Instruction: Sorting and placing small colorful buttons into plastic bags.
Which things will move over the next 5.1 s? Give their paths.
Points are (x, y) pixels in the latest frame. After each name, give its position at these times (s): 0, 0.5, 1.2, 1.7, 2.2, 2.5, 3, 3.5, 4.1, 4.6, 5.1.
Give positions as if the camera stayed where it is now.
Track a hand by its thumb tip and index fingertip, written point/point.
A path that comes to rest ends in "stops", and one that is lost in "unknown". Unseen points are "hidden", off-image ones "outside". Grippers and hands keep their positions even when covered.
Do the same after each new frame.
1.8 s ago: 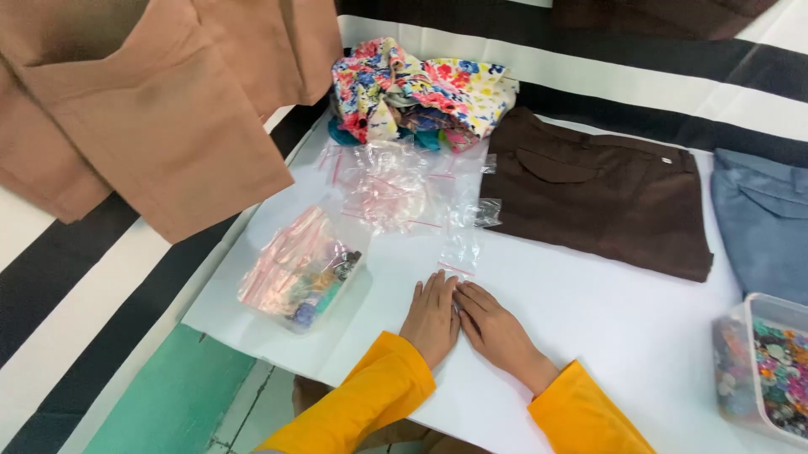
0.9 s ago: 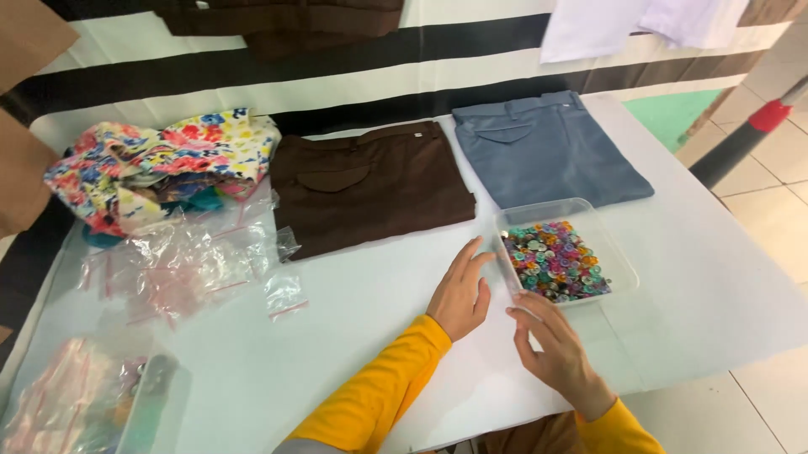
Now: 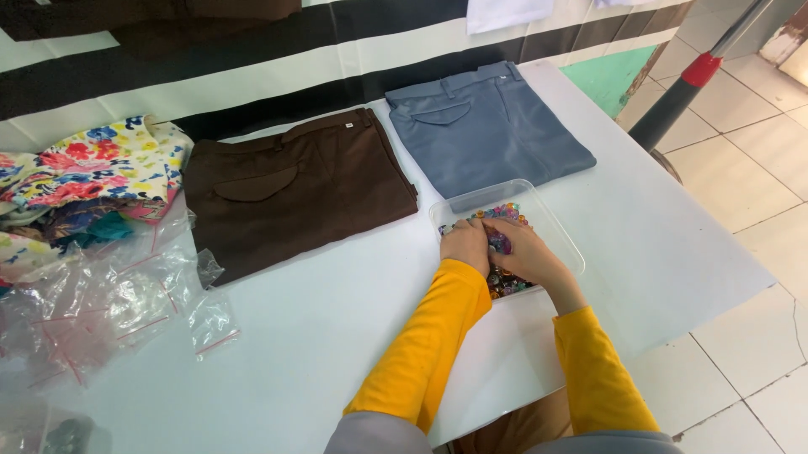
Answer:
left hand: (473, 253)/(471, 231) (471, 237)/(475, 226) (505, 262)/(490, 227) (475, 246)/(482, 231) (473, 237)/(478, 220) (477, 221)/(478, 198) (476, 230)/(490, 204) (482, 254)/(493, 241) (478, 243)/(477, 240) (489, 227)/(477, 215) (493, 226)/(488, 218)
right hand: (486, 254)/(476, 221) (511, 234)/(499, 222) (508, 223)/(501, 213) (486, 264)/(481, 222) (505, 229)/(495, 225) (517, 232)/(494, 212) (528, 230)/(505, 205) (489, 262)/(486, 229) (497, 245)/(486, 229) (500, 235)/(490, 221) (495, 236)/(489, 216)

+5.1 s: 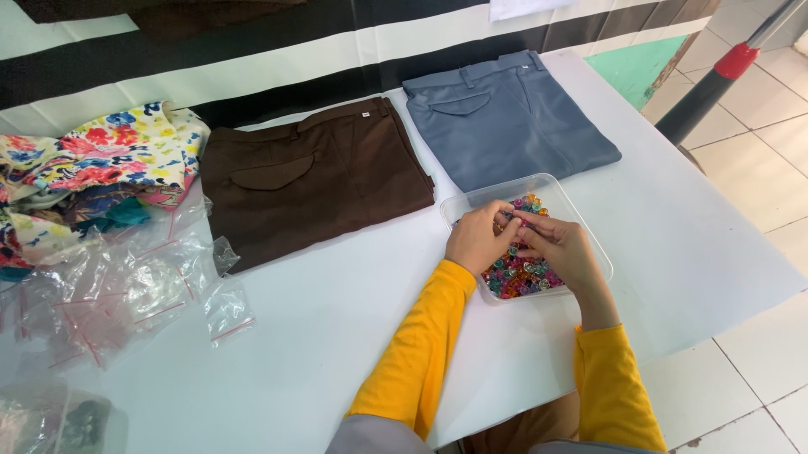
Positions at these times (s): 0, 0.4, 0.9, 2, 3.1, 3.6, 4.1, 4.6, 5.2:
pink button: hidden hidden (495, 217) (423, 253) (390, 278) stops
pink button: (521, 227) (521, 232) (530, 224) (483, 236) (407, 272) stops
left hand: (517, 221)/(512, 212) (515, 227)/(508, 211) (503, 215)/(501, 205) (428, 254)/(429, 240) (393, 285)/(392, 275) (389, 285)/(390, 274) (390, 285)/(388, 273) (424, 292)/(421, 266) (491, 235)/(483, 223)
right hand: (520, 231)/(514, 211) (518, 238)/(512, 215) (537, 225)/(521, 214) (479, 244)/(484, 230) (411, 279)/(405, 271) (413, 275)/(405, 271) (413, 277)/(404, 269) (437, 319)/(429, 316) (497, 268)/(479, 230)

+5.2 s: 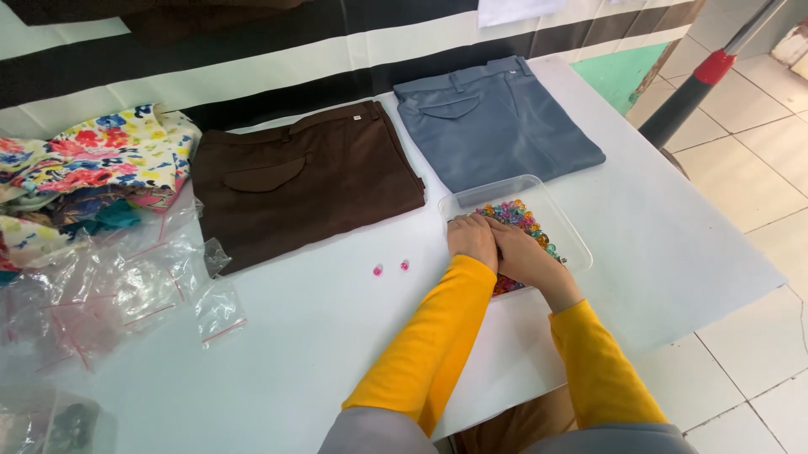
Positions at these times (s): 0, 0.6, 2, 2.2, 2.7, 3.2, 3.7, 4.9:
pink button: hidden hidden hidden hidden (491, 218) (370, 278) (323, 291) hidden
pink button: hidden hidden (505, 220) (505, 220) (498, 215) (399, 280) (352, 278) (353, 289)
left hand: (480, 231)/(472, 220) (485, 225)/(489, 217) (501, 225)/(503, 209) (500, 223)/(505, 204) (494, 222)/(497, 208) (374, 282)/(377, 276) (327, 297)/(328, 290) (351, 306)/(349, 286)
right hand: (485, 262)/(468, 225) (506, 233)/(498, 215) (508, 216)/(504, 214) (505, 215)/(502, 214) (494, 224)/(496, 209) (407, 292)/(399, 286) (358, 284)/(348, 278) (372, 285)/(364, 272)

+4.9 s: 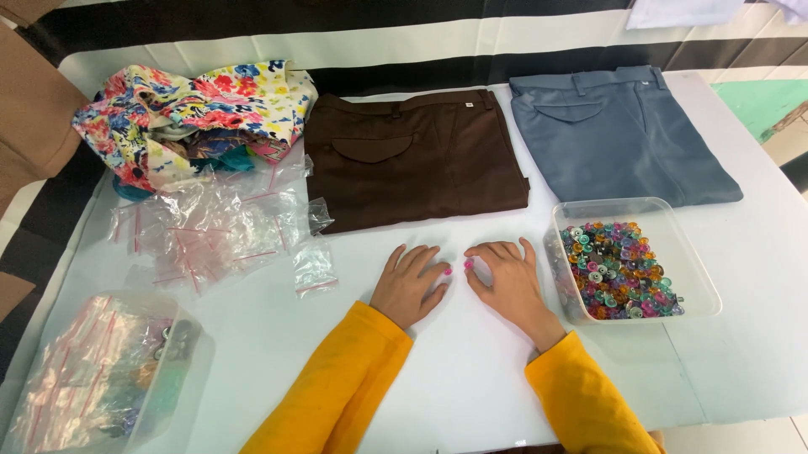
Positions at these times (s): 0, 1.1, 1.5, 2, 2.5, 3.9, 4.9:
pink button: hidden (414, 266) hidden hidden hidden hidden (439, 277)
left hand: (445, 286)/(446, 266) (423, 276)/(417, 255) (436, 278)/(428, 263) (439, 270)/(436, 263) (429, 275)/(426, 255) (470, 302)/(472, 276) (587, 269)/(587, 261)
right hand: (470, 270)/(465, 255) (502, 269)/(496, 260) (477, 272)/(473, 258) (470, 271)/(466, 262) (499, 266)/(490, 255) (484, 299)/(482, 284) (603, 289)/(593, 263)

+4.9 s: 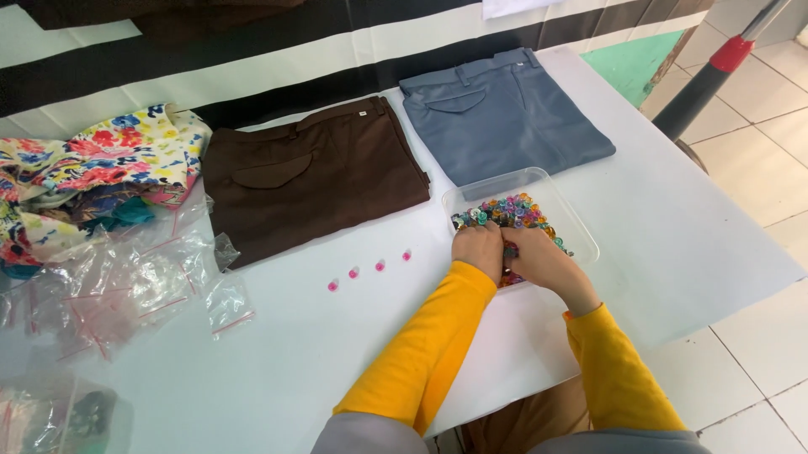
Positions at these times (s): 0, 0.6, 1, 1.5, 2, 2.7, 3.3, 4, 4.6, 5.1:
pink button: hidden hidden hidden hidden hidden hidden (491, 227) (285, 294) (300, 299) (350, 312)
pink button: hidden hidden hidden hidden hidden hidden (521, 220) (343, 285) (319, 286) (395, 283)
left hand: (489, 244)/(488, 236) (498, 236)/(495, 217) (503, 230)/(496, 217) (503, 234)/(504, 212) (500, 239)/(504, 206) (503, 242)/(497, 191) (497, 233)/(489, 226) (283, 300)/(278, 291) (299, 308)/(297, 296) (346, 320)/(345, 309)
right hand: (500, 259)/(490, 237) (518, 236)/(501, 217) (525, 225)/(507, 211) (532, 208)/(504, 205) (507, 225)/(502, 211) (503, 239)/(495, 230) (531, 215)/(519, 213) (333, 296)/(328, 284) (311, 292)/(303, 285) (387, 288)/(382, 284)

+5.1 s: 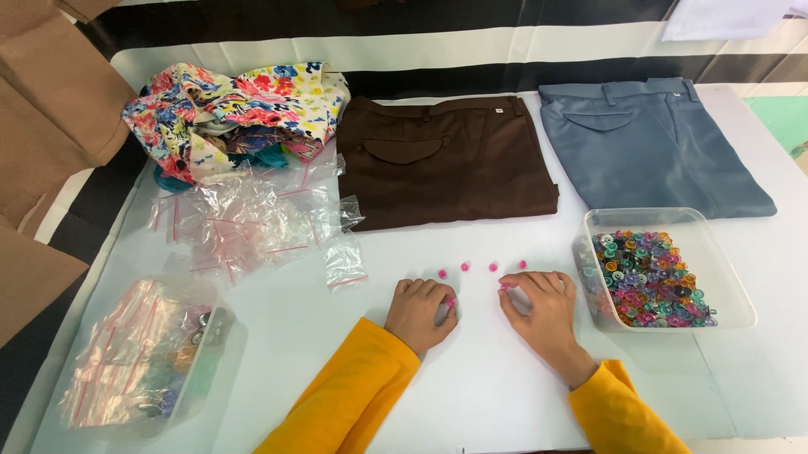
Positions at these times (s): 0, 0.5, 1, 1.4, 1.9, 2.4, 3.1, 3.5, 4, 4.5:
pink button: (449, 303) (493, 292) stops
pink button: (504, 288) (529, 277) (528, 282) stops
left hand: (451, 310)/(451, 299) (492, 300)/(496, 282) (498, 294)/(496, 287) (501, 299)/(498, 281) (536, 290)/(542, 275) (616, 299)/(618, 293) (630, 261)/(626, 260) (629, 265)/(620, 264) (644, 269)/(629, 270) (664, 247)/(654, 247)
right hand: (503, 291)/(501, 286) (529, 283)/(536, 267) (528, 290)/(536, 263) (526, 290)/(537, 260) (598, 323)/(595, 313) (633, 310)/(630, 286) (674, 271)/(656, 250) (680, 269)/(658, 255) (687, 267)/(665, 252) (692, 257)/(687, 250)

